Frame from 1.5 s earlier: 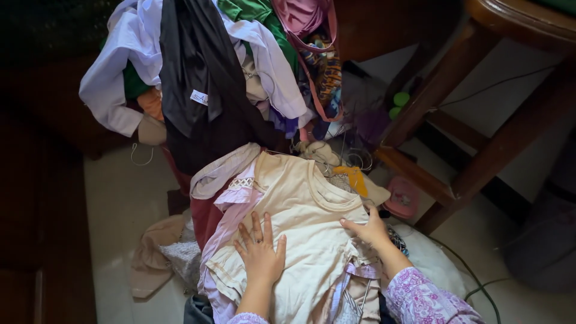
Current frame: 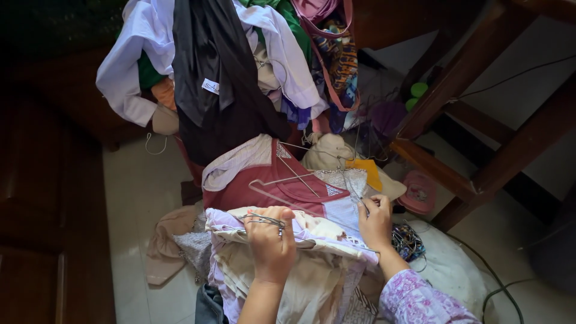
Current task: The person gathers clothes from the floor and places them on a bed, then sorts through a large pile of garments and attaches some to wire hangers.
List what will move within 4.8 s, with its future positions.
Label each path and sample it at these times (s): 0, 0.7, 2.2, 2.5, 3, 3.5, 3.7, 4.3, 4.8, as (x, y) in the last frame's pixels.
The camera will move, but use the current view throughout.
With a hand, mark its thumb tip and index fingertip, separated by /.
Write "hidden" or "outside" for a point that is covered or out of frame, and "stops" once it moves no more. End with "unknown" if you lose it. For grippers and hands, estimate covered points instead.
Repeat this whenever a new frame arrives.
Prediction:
left hand: (288, 212)/(290, 217) (281, 206)/(288, 214) (237, 225)/(257, 226) (250, 236)/(240, 204) (250, 185)/(245, 183) (204, 153)/(208, 152) (247, 191)/(230, 154) (303, 205)/(295, 208) (369, 237)/(354, 235)
right hand: (358, 206)/(362, 203) (348, 212)/(354, 206) (332, 250)/(339, 262) (292, 222)/(295, 213) (253, 245)/(240, 208) (327, 206)/(327, 222) (300, 202)/(298, 218) (345, 233)/(349, 231) (366, 272)/(373, 285)

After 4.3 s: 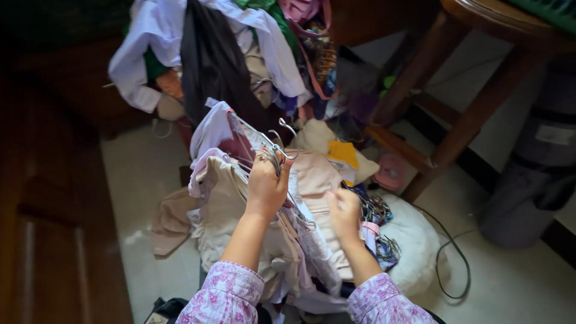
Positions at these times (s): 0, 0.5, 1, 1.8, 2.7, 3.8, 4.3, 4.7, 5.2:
bundle of clothes on hangers: (256, 216) (283, 216) (272, 217) (269, 219) (131, 109) hidden hidden hidden hidden
left hand: (291, 160)/(285, 164) (345, 193)/(334, 192) (341, 193)/(334, 192) (332, 186)/(327, 159) (232, 67)/(232, 41) unknown
right hand: (328, 196)/(332, 195) (349, 234)/(357, 247) (345, 232)/(359, 246) (308, 241)/(324, 214) (202, 196)/(240, 148) unknown

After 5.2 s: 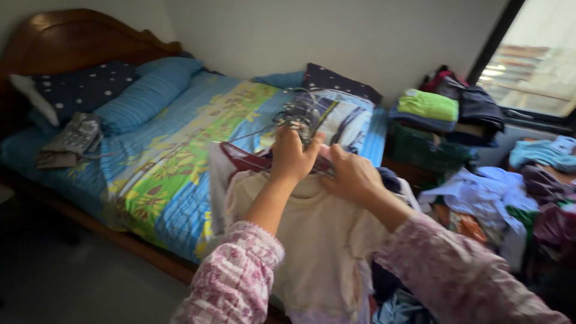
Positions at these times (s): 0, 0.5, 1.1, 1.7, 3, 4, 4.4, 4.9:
bundle of clothes on hangers: (311, 234) (277, 201) (241, 184) (260, 184) (273, 180) (277, 210) (281, 221) (281, 221)
thin wire hanger: hidden hidden hidden hidden (282, 161) (262, 130) (254, 105) (286, 148)
left hand: (320, 136)/(303, 130) (212, 182)/(181, 152) (211, 157)/(227, 158) (228, 147)/(234, 159) (283, 156)/(278, 149) (246, 119)/(250, 125) (251, 81)/(255, 88) (297, 137)/(297, 140)
right hand: (323, 178)/(335, 155) (315, 173)/(321, 145) (301, 136)/(307, 108) (298, 161)/(307, 153) (300, 166)/(298, 162) (313, 180)/(315, 184) (306, 179)/(313, 177) (296, 153)/(298, 154)

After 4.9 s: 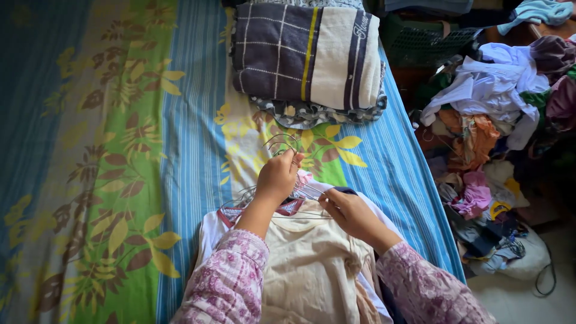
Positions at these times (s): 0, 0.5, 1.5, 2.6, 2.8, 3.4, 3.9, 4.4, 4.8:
thin wire hanger: (288, 191) (341, 165) (353, 171) stops
silver wire hanger: hidden hidden (273, 199) (214, 194) (233, 296) (264, 250) (326, 148) (332, 49) (332, 37)
left hand: (297, 157)/(298, 160) (309, 160)/(304, 150) (290, 190)/(281, 187) (175, 155)/(176, 147) (259, 199)/(257, 194) (288, 162)/(289, 162) (312, 129)/(305, 111) (322, 80)/(312, 59) (332, 75)/(328, 65)
right hand: (320, 204)/(321, 199) (378, 165)/(376, 171) (331, 217)/(327, 210) (352, 260)/(354, 257) (339, 273)/(359, 248) (357, 232)/(352, 230) (367, 179)/(365, 186) (368, 104)/(363, 112) (360, 87)/(364, 85)

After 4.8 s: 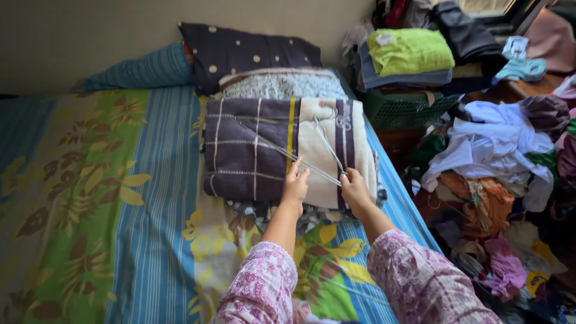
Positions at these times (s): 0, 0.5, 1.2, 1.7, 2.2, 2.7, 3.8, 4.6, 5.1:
bundle of clothes on hangers: (311, 316) (311, 316) outside outside outside outside outside stops
silver wire hanger: (301, 144) (289, 155) stops
silver wire hanger: hidden hidden hidden outside outside outside (295, 229) (295, 147) (291, 173)
left hand: (308, 169)/(301, 155) (270, 267)/(266, 252) outside outside outside outside (218, 320)/(218, 301) (264, 297)/(257, 284) outside
right hand: (341, 173)/(345, 168) (330, 271)/(330, 261) outside outside outside outside (396, 254)/(387, 259) (341, 166)/(351, 157) outside

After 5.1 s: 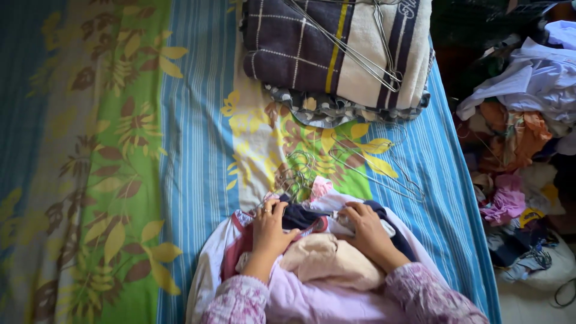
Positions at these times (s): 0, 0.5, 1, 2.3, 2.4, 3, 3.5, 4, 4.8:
bundle of clothes on hangers: (315, 270) (315, 270) (313, 277) (315, 281) (315, 281) (315, 281) (312, 287) (307, 291) (307, 290)
silver wire hanger: hidden hidden (286, 226) (251, 198) (287, 236) (281, 256) (283, 257) (264, 262) (262, 271)
wire hanger with dark hook: hidden hidden hidden hidden hidden (294, 217) (289, 225) (275, 225) (291, 237)
left hand: (298, 233)/(285, 204) (301, 217)/(288, 220) (274, 187)/(274, 191) (288, 145)/(294, 144) (292, 168)/(290, 170) (282, 197)/(282, 190) (282, 180)/(281, 188) (251, 181)/(257, 190) (275, 200)/(273, 208)
right hand: (337, 236)/(339, 213) (349, 242)/(352, 239) (380, 231)/(378, 224) (355, 231)/(359, 228) (363, 231)/(365, 226) (357, 249)/(356, 244) (372, 241)/(374, 241) (389, 260)/(390, 266) (346, 232)/(353, 227)

